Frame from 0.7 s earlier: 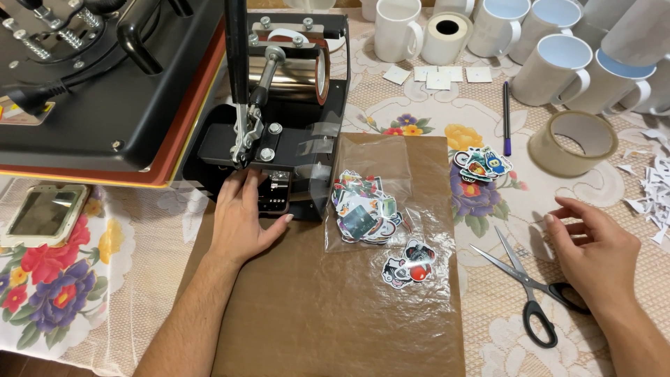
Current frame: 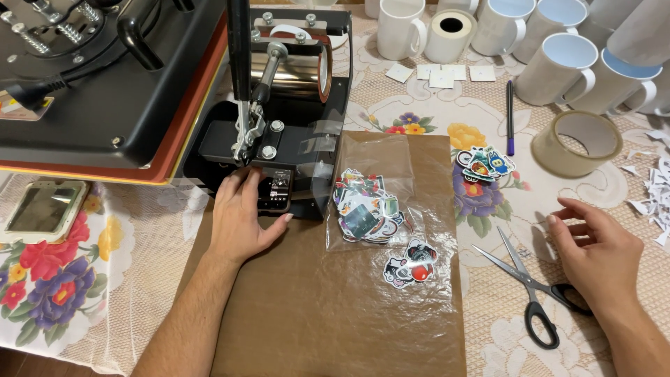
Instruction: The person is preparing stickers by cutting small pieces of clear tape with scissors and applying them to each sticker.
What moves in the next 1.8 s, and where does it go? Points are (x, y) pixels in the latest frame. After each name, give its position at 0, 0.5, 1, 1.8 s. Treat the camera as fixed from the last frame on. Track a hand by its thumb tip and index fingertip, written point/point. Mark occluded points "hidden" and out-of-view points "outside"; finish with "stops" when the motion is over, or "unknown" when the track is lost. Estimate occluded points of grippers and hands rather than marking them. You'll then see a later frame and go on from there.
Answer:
left hand: (289, 214)/(257, 170) (291, 214)/(259, 169) (288, 218)/(269, 186) (292, 234)/(274, 214)

